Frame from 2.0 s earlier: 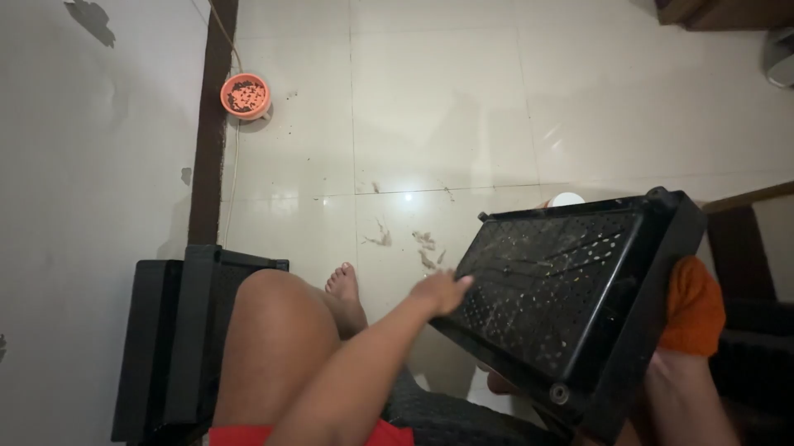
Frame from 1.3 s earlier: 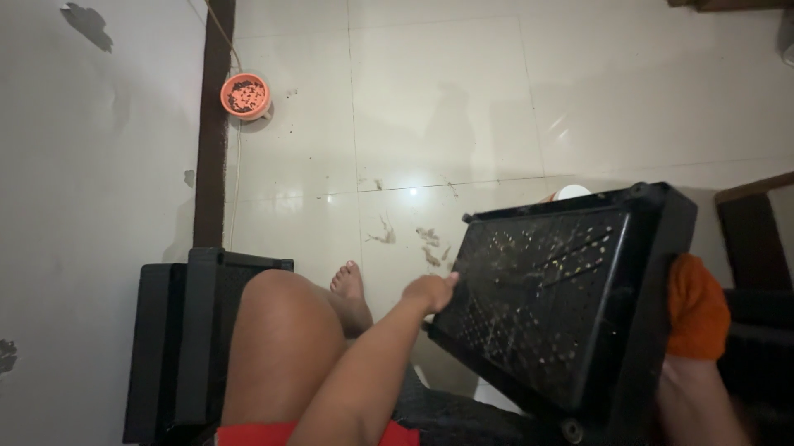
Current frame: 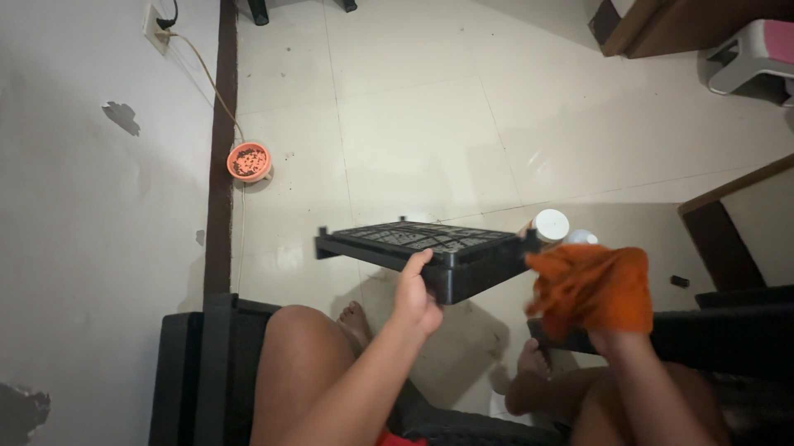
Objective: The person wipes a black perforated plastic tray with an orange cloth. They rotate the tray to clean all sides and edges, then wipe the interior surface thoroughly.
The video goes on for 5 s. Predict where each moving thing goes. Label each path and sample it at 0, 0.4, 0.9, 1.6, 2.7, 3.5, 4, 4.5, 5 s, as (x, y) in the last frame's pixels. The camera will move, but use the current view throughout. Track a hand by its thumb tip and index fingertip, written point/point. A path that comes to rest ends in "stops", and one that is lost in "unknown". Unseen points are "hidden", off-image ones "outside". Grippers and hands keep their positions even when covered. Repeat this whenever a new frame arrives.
black perforated plastic tray: (428, 251) (428, 259) (451, 255) (458, 251) (443, 239) (443, 250) (440, 239) (453, 257) (428, 262)
orange cloth: (592, 291) (479, 318) (568, 283) (596, 270) (557, 276) (555, 262) (547, 283) (570, 281) (539, 283)
left hand: (428, 252)/(443, 249) (455, 261)/(466, 264) (467, 283)/(485, 275) (448, 285)/(474, 272) (495, 269)/(499, 265) (462, 257)/(481, 253) (450, 263)/(475, 257) (458, 330)/(489, 316) (516, 302)/(515, 281)
right hand: (583, 254)/(557, 258) (465, 309)/(482, 272) (560, 263)/(575, 240) (575, 248)/(586, 235) (522, 272)/(533, 239) (514, 250)/(516, 228) (546, 260)/(542, 253) (568, 257)/(563, 255) (525, 277)/(536, 266)

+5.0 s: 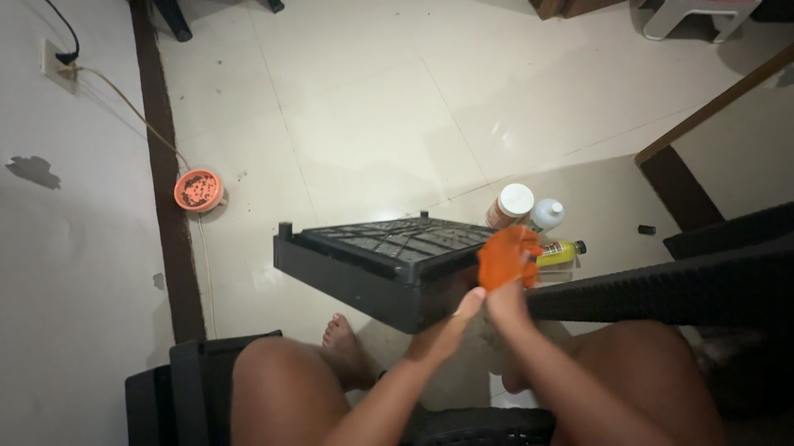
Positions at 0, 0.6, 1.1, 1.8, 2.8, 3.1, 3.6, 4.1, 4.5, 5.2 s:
black perforated plastic tray: (391, 263) (378, 251) (388, 229) (340, 245) (367, 240) (382, 230) (400, 203) (362, 175) (345, 184) (402, 179)
orange cloth: (509, 258) (520, 242) (539, 232) (493, 249) (494, 247) (524, 237) (520, 244) (529, 233) (521, 242) (462, 292)
left hand: (480, 291)/(478, 268) (422, 283)/(443, 285) (373, 276)/(397, 273) (448, 271)/(453, 260) (390, 284)/(421, 265) (385, 298)/(415, 274) (357, 247)/(376, 242) (364, 257)/(355, 230) (368, 258)/(350, 233) (435, 266)/(409, 239)
right hand: (493, 255)/(502, 241) (489, 250)/(515, 216) (535, 224)/(534, 221) (492, 249)/(489, 235) (498, 214)/(471, 206) (512, 206)/(493, 210) (522, 223)/(518, 219) (562, 204)/(540, 200) (567, 203)/(528, 199) (438, 295)/(438, 285)

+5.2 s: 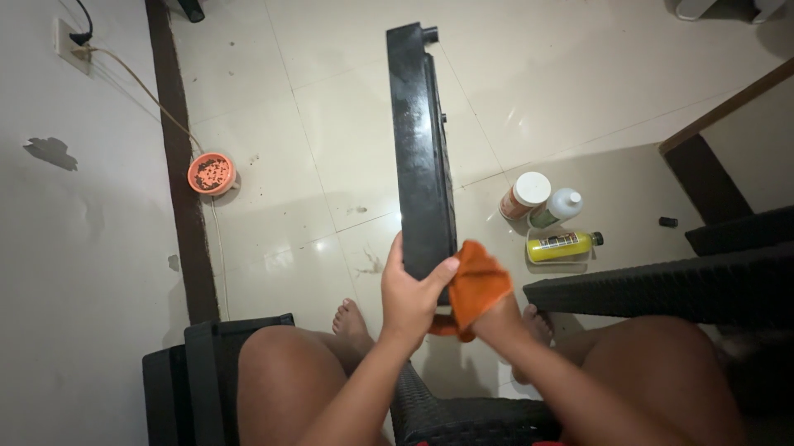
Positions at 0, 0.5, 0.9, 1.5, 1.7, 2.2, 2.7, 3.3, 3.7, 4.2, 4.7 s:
black perforated plastic tray: (422, 167) (417, 168) (450, 172) (472, 186) (483, 186) (488, 193) (497, 231) (481, 206) (432, 227) (443, 228) (476, 261)
orange cloth: (478, 285) (526, 238) (483, 257) (470, 260) (474, 264) (471, 270) (519, 229) (496, 219) (447, 244) (444, 223) (507, 181)
left hand: (453, 258)/(427, 229) (423, 249)/(412, 228) (462, 277)/(444, 236) (440, 268)/(444, 245) (443, 272)/(448, 248) (441, 283)/(445, 252) (475, 312)/(468, 265) (465, 305)/(457, 261) (447, 280)/(434, 235) (441, 276)/(432, 230) (468, 308)/(464, 256)
right hand: (453, 288)/(454, 277) (493, 234)/(497, 229) (463, 272)/(463, 241) (453, 298)/(456, 290) (459, 290)/(461, 279) (448, 309)/(445, 294) (497, 237)/(505, 216) (464, 245)/(472, 232) (437, 277)/(428, 257) (427, 269)/(421, 250) (496, 197)/(486, 164)

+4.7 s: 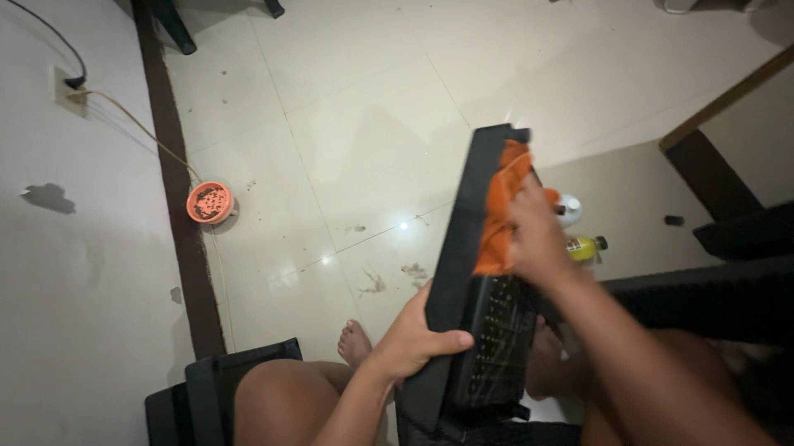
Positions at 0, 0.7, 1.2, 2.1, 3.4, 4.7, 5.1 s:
black perforated plastic tray: (478, 287) (469, 283) (490, 286) (489, 276) (457, 252) (431, 249) (448, 261)
orange cloth: (504, 204) (489, 211) (520, 200) (551, 188) (499, 223) (469, 243) (513, 212)
left hand: (471, 339)/(465, 281) (469, 335)/(455, 272) (481, 351)/(469, 286) (478, 350)/(466, 278) (465, 309)/(431, 247) (430, 282)/(412, 257) (432, 297)/(417, 269)
right hand: (493, 221)/(481, 188) (464, 238)/(461, 217) (496, 205)/(500, 175) (543, 179)/(549, 172) (508, 229)/(508, 220) (450, 275)/(445, 234) (479, 234)/(482, 207)

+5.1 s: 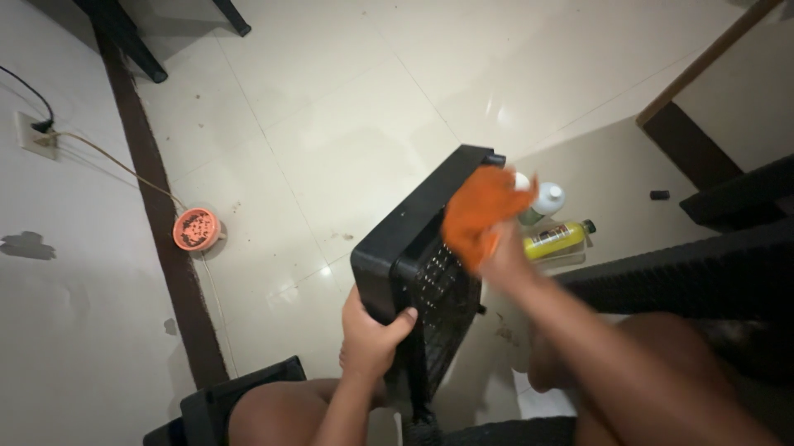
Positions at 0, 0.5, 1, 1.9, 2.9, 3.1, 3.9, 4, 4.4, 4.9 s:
black perforated plastic tray: (426, 270) (430, 276) (429, 271) (437, 258) (447, 268) (449, 265) (416, 254) (415, 255) (426, 265) (437, 271)
orange cloth: (484, 213) (498, 204) (492, 207) (469, 223) (553, 186) (544, 178) (449, 264) (438, 271) (460, 254) (504, 215)
left hand: (413, 309)/(396, 281) (408, 320)/(393, 289) (408, 322)/(395, 289) (427, 327)/(410, 295) (418, 329)/(403, 299) (419, 335)/(406, 304) (407, 310)/(391, 284) (406, 313)/(392, 288) (412, 319)/(396, 293) (418, 332)/(405, 304)
right hand: (453, 239)/(454, 212) (472, 221)/(470, 208) (466, 216)/(477, 219) (483, 217)/(483, 220) (560, 164)/(563, 157) (533, 178)/(536, 163) (443, 253)/(429, 230) (429, 265)/(422, 241) (452, 254)/(446, 218) (502, 212)/(502, 194)

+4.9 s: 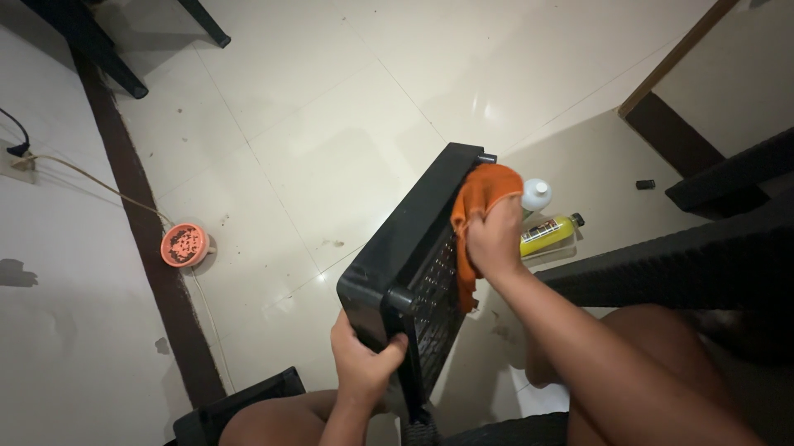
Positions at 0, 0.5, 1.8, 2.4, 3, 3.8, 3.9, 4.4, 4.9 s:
black perforated plastic tray: (416, 273) (408, 259) (383, 282) (384, 282) (392, 284) (398, 282) (402, 275) (401, 267) (402, 278)
orange cloth: (481, 211) (499, 185) (494, 187) (511, 204) (410, 267) (434, 244) (452, 226) (520, 183) (443, 240)
left hand: (400, 336)/(386, 309) (371, 331)/(359, 293) (368, 285)/(342, 276) (356, 283)/(333, 265) (373, 298)/(353, 281) (377, 312)/(359, 291) (376, 316)/(356, 294) (365, 320)/(349, 294) (382, 332)/(360, 302)
right hand: (479, 208)/(478, 190) (483, 177)/(497, 160) (520, 148)/(491, 153) (495, 173)/(474, 180) (395, 290)/(381, 254) (412, 264)/(409, 236) (425, 254)/(430, 211) (511, 175)/(513, 159) (415, 252)/(406, 225)

